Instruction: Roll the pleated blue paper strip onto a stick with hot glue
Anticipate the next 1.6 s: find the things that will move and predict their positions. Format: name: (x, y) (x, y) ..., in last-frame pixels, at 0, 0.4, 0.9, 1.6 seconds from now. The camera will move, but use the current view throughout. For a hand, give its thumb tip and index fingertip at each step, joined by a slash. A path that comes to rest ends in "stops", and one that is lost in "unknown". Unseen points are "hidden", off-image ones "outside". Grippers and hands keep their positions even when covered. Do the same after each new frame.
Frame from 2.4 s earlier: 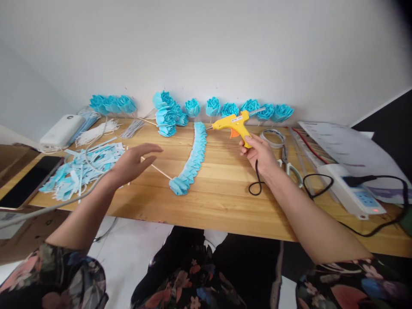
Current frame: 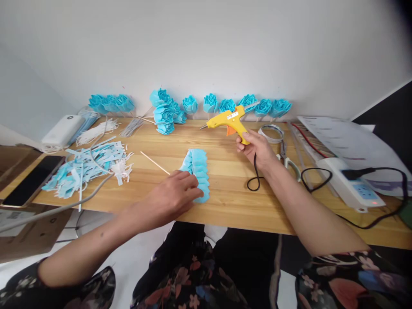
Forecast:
yellow hot glue gun: (232, 120) (239, 115) (243, 112) (250, 109)
pleated blue paper strip: (198, 167) (199, 166) (198, 166) (194, 153)
left hand: (194, 196)/(198, 198) (203, 181)/(195, 187) (199, 189)/(194, 194) (188, 111)/(193, 102)
right hand: (241, 134)/(241, 136) (248, 129)/(248, 132) (251, 126)/(251, 131) (258, 124)/(257, 128)

